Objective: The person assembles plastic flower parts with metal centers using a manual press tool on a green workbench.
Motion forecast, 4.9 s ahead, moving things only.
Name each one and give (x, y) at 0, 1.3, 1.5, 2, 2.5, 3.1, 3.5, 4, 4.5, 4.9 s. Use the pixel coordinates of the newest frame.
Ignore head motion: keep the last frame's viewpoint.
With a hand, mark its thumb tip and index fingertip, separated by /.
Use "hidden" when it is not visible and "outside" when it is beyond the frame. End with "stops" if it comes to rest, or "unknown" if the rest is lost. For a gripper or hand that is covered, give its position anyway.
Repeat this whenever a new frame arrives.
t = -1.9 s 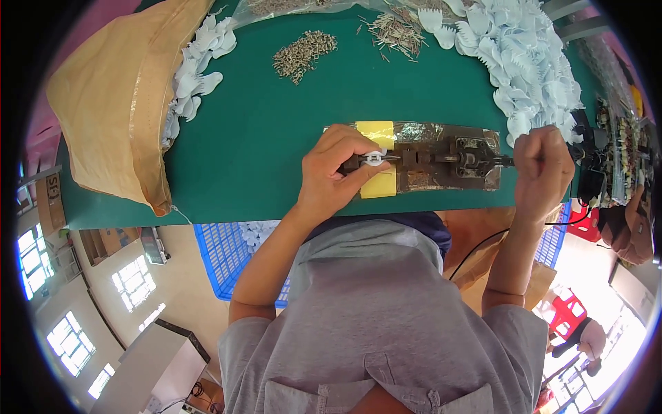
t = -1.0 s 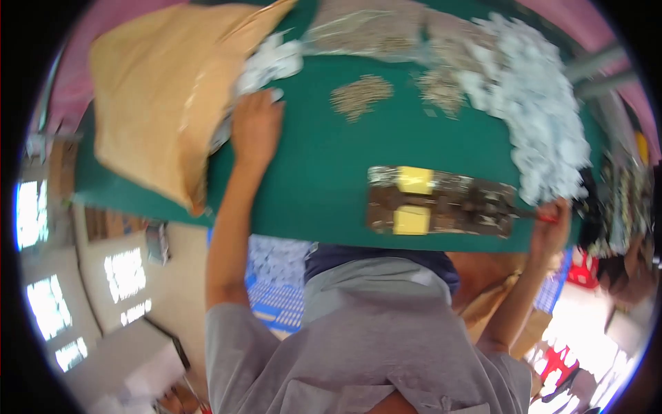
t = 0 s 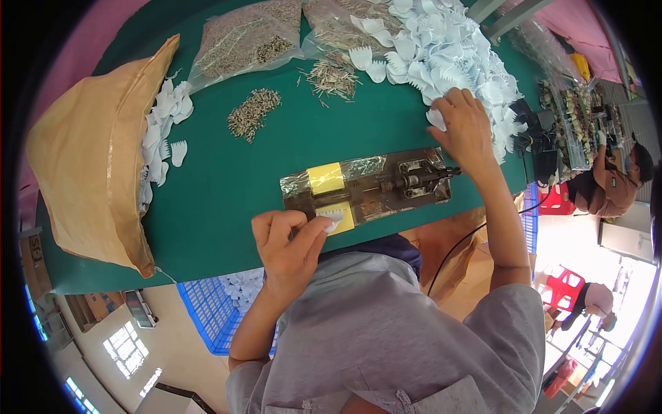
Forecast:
white toothed plastic piece: (331, 219) (333, 204) stops
white toothed plastic piece: (437, 119) (317, 152) (320, 183) (324, 189) (325, 194) (332, 192) (336, 192) (335, 192) (329, 192) (329, 192)
small metal spring: hidden hidden hidden hidden hidden hidden (270, 122) (327, 143) (329, 197) (328, 198)
left hand: (321, 228)/(327, 220) (326, 208)/(305, 181) (329, 206)/(283, 164) (329, 208)/(287, 158) (331, 210)/(300, 158) (330, 209)/(313, 170) stops
right hand: (436, 124)/(438, 115) (322, 150)/(317, 137) (332, 184)/(324, 172) (334, 190)/(334, 187) (335, 194)/(341, 190) (327, 136)/(324, 129) (274, 122)/(277, 115) (334, 144)/(329, 138) (338, 195)/(335, 193) (337, 200)/(336, 195)

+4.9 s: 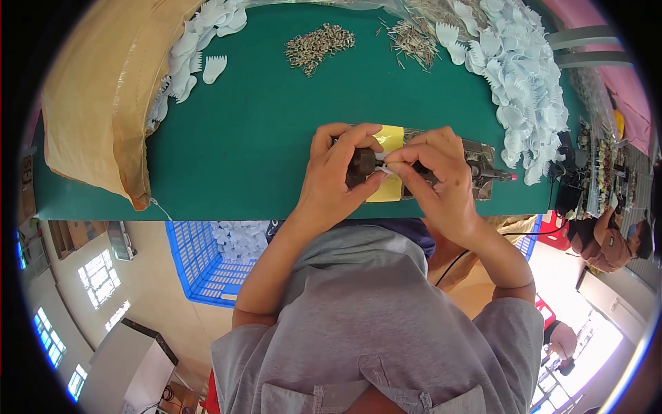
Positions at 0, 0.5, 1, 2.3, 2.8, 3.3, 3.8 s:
left hand: (375, 175)/(376, 127) (376, 175)/(378, 127) (385, 170)/(384, 154) stops
right hand: (393, 168)/(394, 162) (391, 167)/(398, 143) (444, 125)/(444, 113) (409, 159)/(408, 151) (419, 136)/(418, 134) (424, 79)/(428, 76) (426, 153)/(423, 143)

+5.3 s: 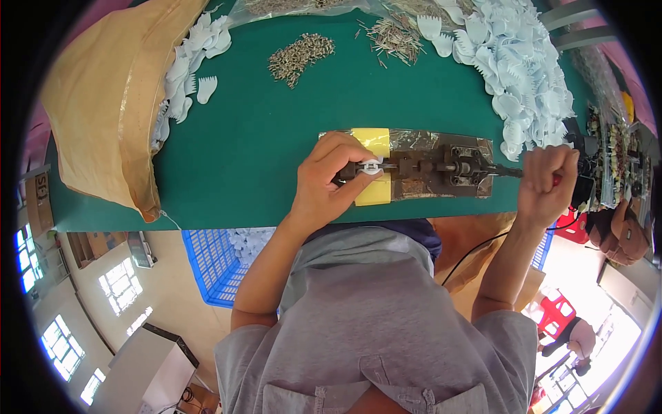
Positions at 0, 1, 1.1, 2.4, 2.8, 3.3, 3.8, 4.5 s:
white toothed plastic piece: (207, 88) (207, 87) (206, 88) (370, 173) (373, 175) (370, 171) (371, 172) (375, 171)
white toothed plastic piece: (443, 45) hidden hidden (364, 159) (367, 162) (370, 159) stops
left hand: (374, 174)/(370, 161) (207, 108)/(201, 88) (203, 107)/(201, 89) (359, 177)/(343, 119) (361, 178)/(355, 129) (365, 179)/(363, 158) (370, 180)/(365, 158) (372, 179)/(367, 156)
right hand: (569, 153)/(546, 164) (539, 165)/(533, 158) (535, 164)/(530, 158) (375, 165)/(366, 148) (385, 179)/(382, 162) (413, 126)/(414, 114) (413, 74)/(418, 71) (400, 169)/(404, 162)

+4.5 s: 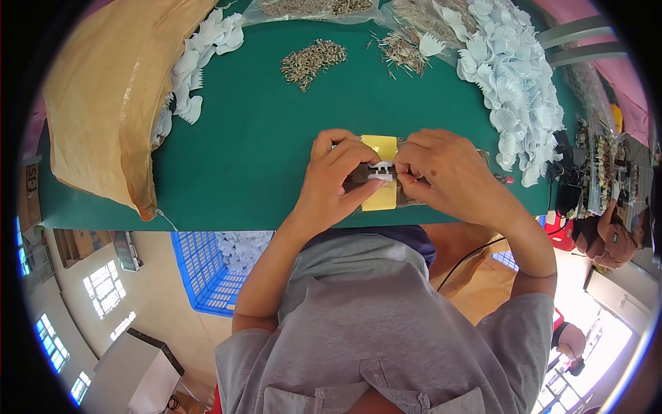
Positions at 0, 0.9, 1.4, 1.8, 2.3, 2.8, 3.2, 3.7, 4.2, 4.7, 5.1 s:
white toothed plastic piece: (382, 177) (384, 179) (380, 176) (365, 177) (350, 171) (377, 176) (375, 176) (376, 178) (379, 178) (373, 178) (369, 175)
white toothed plastic piece: (383, 166) (384, 168) (381, 166) (364, 168) (351, 160) (375, 166) (373, 167) (376, 166) (378, 167) (373, 168) (370, 167)
small metal spring: hidden hidden (375, 74) (377, 95) (379, 127) (381, 168) (376, 169) (378, 171) hidden hidden hidden
left hand: (377, 185)/(374, 162) (381, 186)/(375, 169) (379, 184)/(376, 165) (365, 183)/(362, 165) (351, 176)/(351, 158) (379, 182)/(375, 162) (377, 182)/(375, 163) (380, 183)/(376, 164) (379, 185)/(374, 165) stops
right hand: (407, 175)/(411, 169) (356, 71)/(365, 68) (382, 78)/(378, 71) (355, 93)/(352, 88) (346, 83)/(347, 81) (391, 171)/(393, 169) (389, 172)/(392, 171) (391, 174)/(393, 167) (384, 174)/(392, 160) (436, 151)/(435, 138) (508, 172)/(507, 169)

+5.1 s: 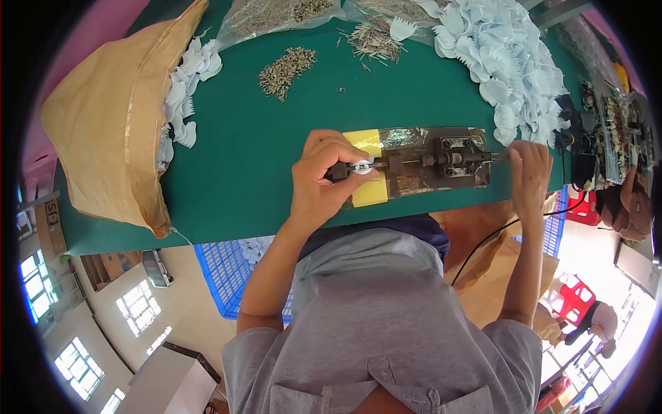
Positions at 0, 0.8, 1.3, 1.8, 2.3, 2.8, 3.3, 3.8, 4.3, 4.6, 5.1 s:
white toothed plastic piece: (187, 134) (187, 134) (187, 134) (191, 126) (350, 204) (374, 178) (368, 171) stops
white toothed plastic piece: (401, 29) (401, 29) (401, 29) (401, 29) (403, 35) (361, 139) (364, 156) stops
left hand: (374, 175)/(363, 164) (370, 171)/(362, 161) (261, 267)/(243, 243) (198, 126)/(188, 134) (338, 209)/(336, 200) (359, 200)/(366, 184) (354, 179)/(345, 137) (359, 179)/(340, 137) (360, 180)/(344, 140) (361, 178)/(345, 156) (360, 179)/(346, 153)
right hand: (515, 150)/(514, 147) (537, 117)/(531, 155) (564, 127)/(558, 154) (538, 134)/(528, 140) (411, 39)/(389, 29) (366, 135)/(364, 129) (373, 159)/(373, 153) (367, 161)/(375, 157) (371, 160)/(376, 155) (371, 158)/(376, 154) (371, 152)/(376, 150)

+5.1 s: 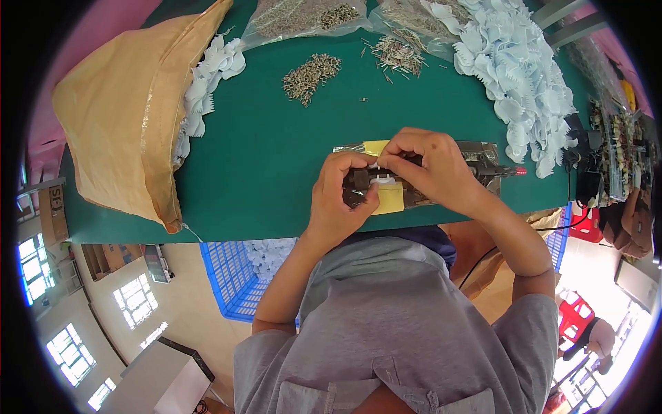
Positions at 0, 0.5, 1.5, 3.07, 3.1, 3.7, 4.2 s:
thin metal pin: hidden hidden (423, 76) (401, 173) stops
left hand: (373, 188)/(362, 162) (374, 189)/(366, 165) (376, 189)/(371, 164) stops
right hand: (387, 163)/(391, 160) (391, 172)/(392, 169) (422, 77)/(429, 76) (412, 171)/(412, 161) (411, 172)/(410, 162) (381, 103)/(374, 95) (374, 101)/(371, 95)

